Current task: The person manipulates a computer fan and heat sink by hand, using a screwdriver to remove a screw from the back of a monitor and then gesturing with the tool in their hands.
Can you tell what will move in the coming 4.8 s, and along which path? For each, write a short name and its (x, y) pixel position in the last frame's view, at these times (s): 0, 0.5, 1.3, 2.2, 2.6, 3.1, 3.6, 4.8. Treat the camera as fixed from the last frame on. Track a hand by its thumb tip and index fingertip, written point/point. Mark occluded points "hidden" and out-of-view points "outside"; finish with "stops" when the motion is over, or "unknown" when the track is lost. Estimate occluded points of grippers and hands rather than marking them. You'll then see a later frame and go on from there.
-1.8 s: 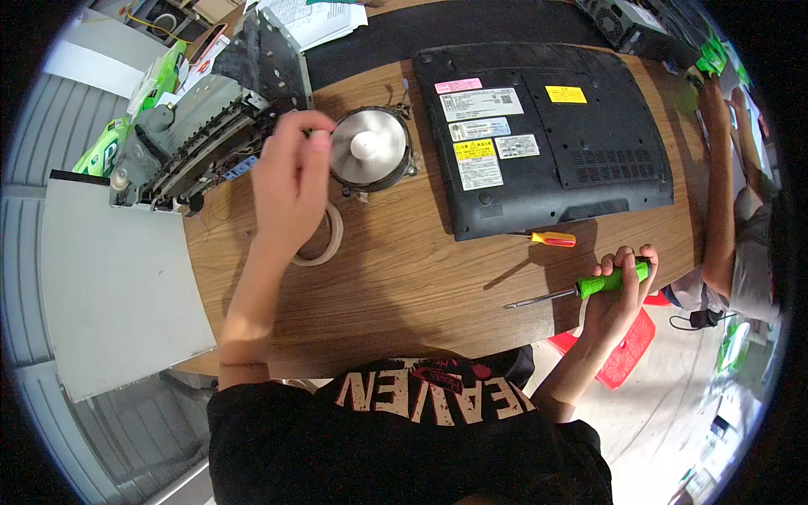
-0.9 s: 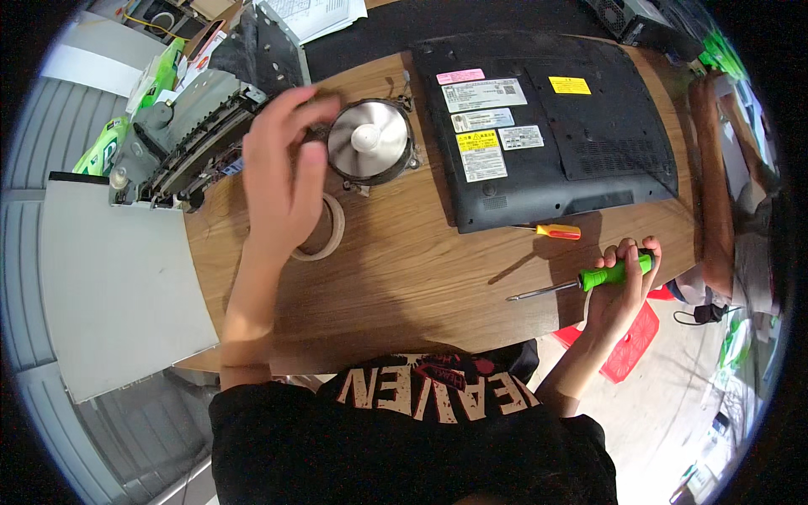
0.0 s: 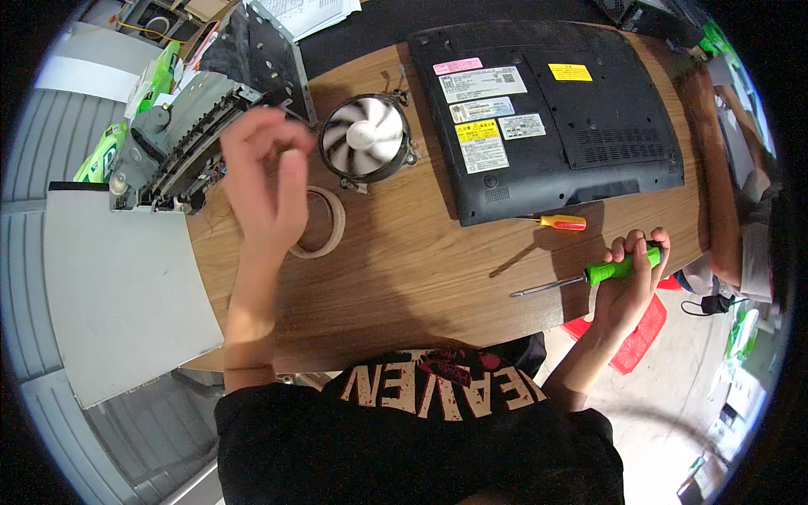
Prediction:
green-handled screwdriver: (601, 273) (604, 279) (607, 288) (574, 282) (552, 277) (295, 265) (275, 254) (275, 244)
computer fan with heat sink: (365, 139) (368, 139) (373, 138) (373, 138) (373, 138) (373, 138) (373, 142) (372, 160)
left hand: (299, 147)/(283, 115) (321, 159)/(321, 144) (387, 181)/(365, 76) (414, 154)/(406, 76) (415, 264)/(428, 219) (298, 278)/(310, 251) (271, 263)/(287, 237) (265, 244)/(283, 221)

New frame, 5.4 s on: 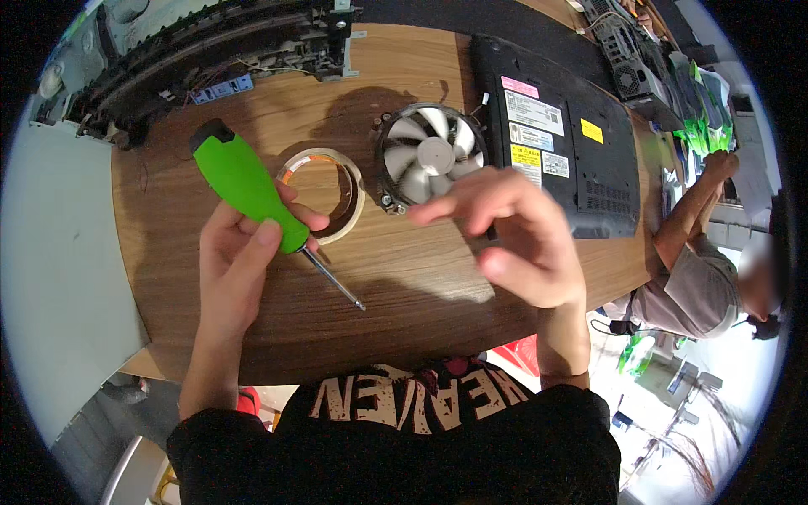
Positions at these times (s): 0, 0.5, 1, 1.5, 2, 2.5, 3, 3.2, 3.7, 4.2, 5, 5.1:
green-handled screwdriver: (276, 221) (279, 224) (279, 221) (279, 220) (312, 232) (308, 230) (308, 229) (309, 227) (307, 226) (311, 230) stops
computer fan with heat sink: (432, 157) (425, 160) (425, 171) (415, 175) (412, 175) (410, 176) (412, 177) (412, 177) (411, 178) (415, 182) stops
left hand: (270, 223)/(286, 187) (271, 224)/(289, 189) (279, 226)/(291, 187) (276, 224)/(289, 182) (315, 241)/(335, 211) (311, 243)/(333, 212) (312, 242)/(330, 217) (315, 246)/(333, 213) (315, 247)/(333, 215) stops
right hand: (458, 264)/(463, 217) (435, 261)/(443, 224) (448, 206)/(478, 174) (447, 210)/(472, 187) (427, 240)/(446, 219) (447, 268)/(475, 241) (447, 225)/(476, 196) (450, 262)/(478, 219) (432, 258)/(481, 190) (412, 259)/(466, 174) (408, 263)/(448, 154) (418, 270)/(466, 151)

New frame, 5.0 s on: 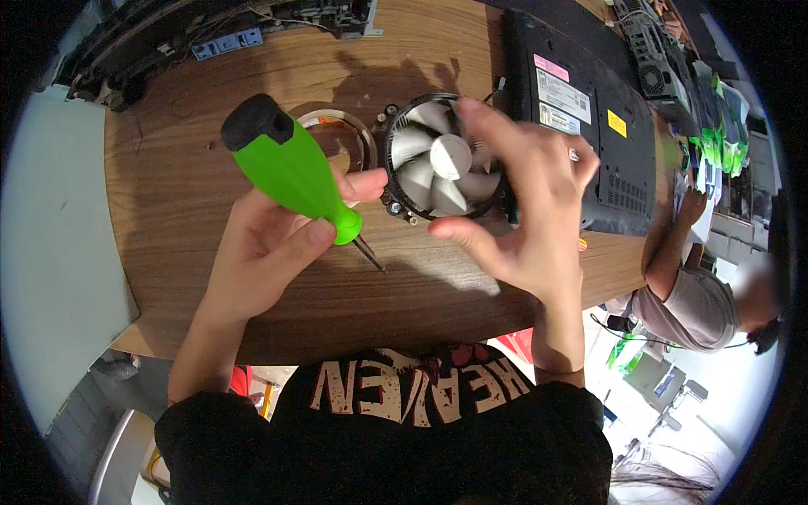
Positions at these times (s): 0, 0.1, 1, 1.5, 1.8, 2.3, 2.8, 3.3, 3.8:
green-handled screwdriver: (322, 202) (322, 202) (315, 199) (313, 200) (308, 198) (310, 197) (377, 256) (639, 288) (641, 288)
computer fan with heat sink: (446, 158) (445, 159) (449, 162) (455, 164) (455, 164) (455, 164) (455, 164) (470, 168) (464, 165)
left hand: (332, 225)/(352, 189) (330, 225)/(353, 188) (317, 208)/(341, 188) (315, 210)/(343, 182) (312, 206)/(336, 181) (315, 206)/(342, 179) (372, 308)/(372, 248) (443, 206)/(453, 172) (446, 204)/(494, 113)
right hand: (428, 243)/(485, 127) (441, 253)/(507, 127) (465, 234)/(495, 125) (442, 217)/(468, 102) (393, 230)/(395, 101) (374, 219)/(379, 93) (529, 292)/(576, 165) (645, 317)/(638, 301) (625, 311)/(625, 286)

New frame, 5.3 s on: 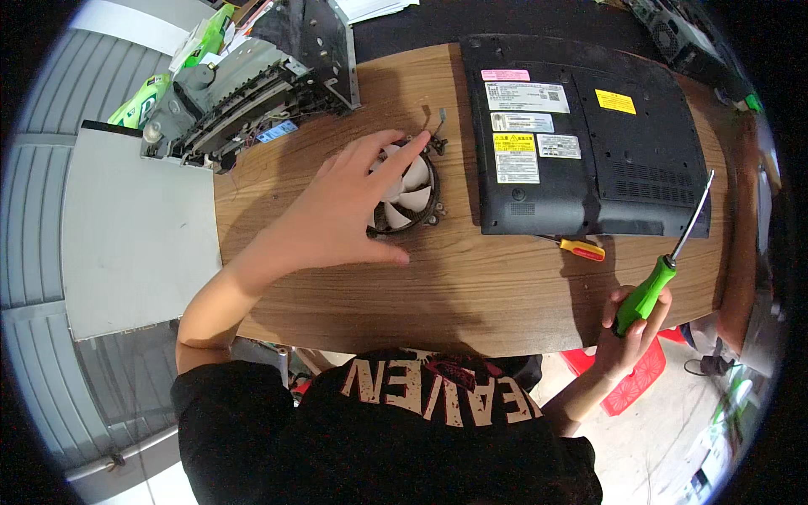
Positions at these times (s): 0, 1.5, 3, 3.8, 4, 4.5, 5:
green-handled screwdriver: (659, 275) (417, 237) (470, 265) (475, 267) (460, 268) (453, 283) (445, 297)
computer fan with heat sink: (396, 189) (339, 166) (327, 190) (316, 209) (338, 220) (341, 224) (306, 196)
left hand: (404, 247)/(423, 137) (252, 127)/(337, 122) (257, 144)/(312, 131) (250, 151)/(300, 154) (299, 185)/(351, 161) (312, 207)/(348, 150) (233, 137)/(283, 138)
right hand: (644, 326)/(654, 278) (430, 292)/(452, 234) (502, 315)/(502, 275) (511, 309)/(503, 282) (501, 315)/(490, 279) (475, 329)/(474, 278) (470, 334)/(469, 293)

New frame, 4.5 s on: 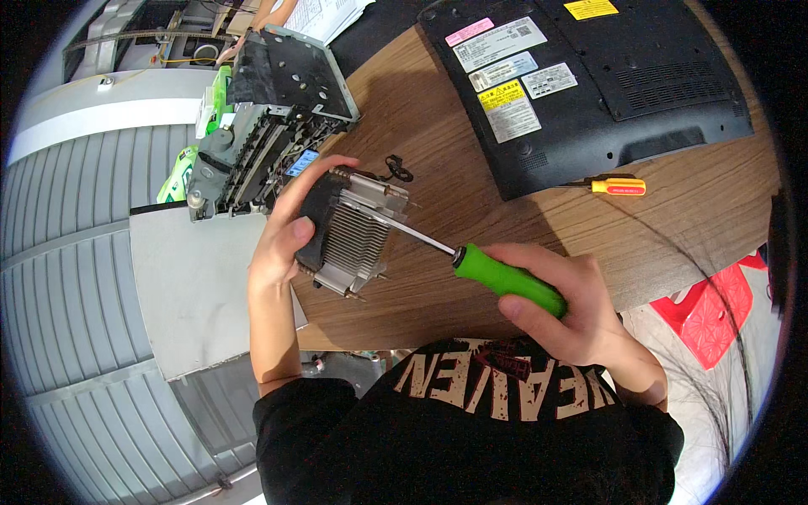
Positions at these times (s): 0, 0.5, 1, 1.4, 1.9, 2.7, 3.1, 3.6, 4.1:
green-handled screwdriver: (470, 261) (461, 277) (484, 288) (458, 276) (473, 279) (584, 236) (587, 224) (550, 186) (485, 175)
computer fan with heat sink: (348, 232) (326, 214) (300, 202) (312, 208) (321, 200) (281, 259) (306, 259) (299, 249) (299, 251)
left hand: (309, 227)/(347, 163) (247, 187)/(291, 172) (232, 199)/(281, 176) (271, 199)/(342, 180) (299, 195)/(366, 185) (296, 269)/(245, 221) (323, 268)/(280, 240) (322, 248)/(274, 233) (284, 255)/(254, 244)
right hand: (506, 305)/(491, 251) (502, 311)/(478, 269) (522, 317)/(493, 276) (504, 310)/(473, 270) (518, 316)/(490, 271) (591, 280)/(598, 232) (593, 261)/(598, 214) (567, 223)/(574, 167) (507, 230)/(519, 160)

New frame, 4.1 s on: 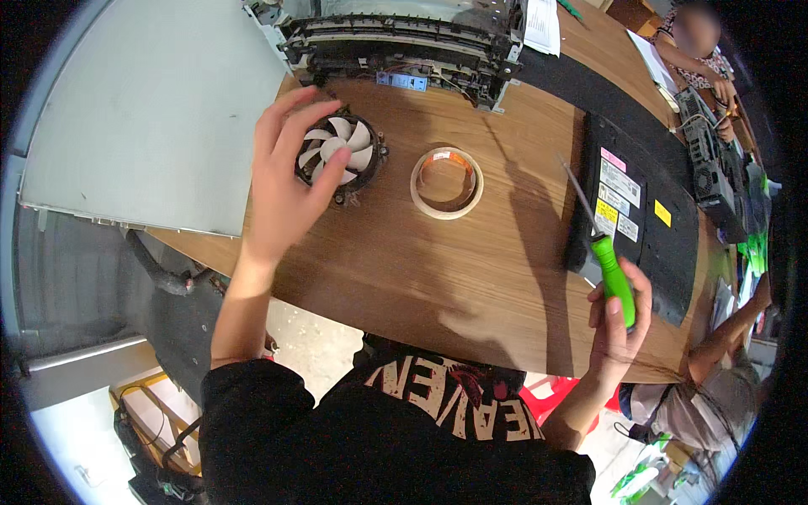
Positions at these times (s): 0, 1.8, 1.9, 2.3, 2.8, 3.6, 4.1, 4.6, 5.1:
green-handled screwdriver: (605, 255) (682, 300) (682, 296) (659, 252) (602, 247) (580, 232) (593, 251) (581, 243) (560, 248)
left hand: (343, 146)/(329, 101) (529, 275)/(542, 258) (532, 273)/(545, 258) (529, 267)/(540, 258) (517, 251)/(534, 236) (494, 241)/(505, 227) (490, 264)/(505, 253) (482, 244)/(495, 227) (479, 275)/(488, 263)
right hand: (613, 296)/(620, 262) (718, 309)/(704, 296) (720, 302)/(704, 288) (673, 233)/(667, 228) (600, 266)/(622, 224) (623, 224)/(635, 190) (645, 222)/(645, 201) (628, 239)/(647, 210) (595, 272)/(609, 214)

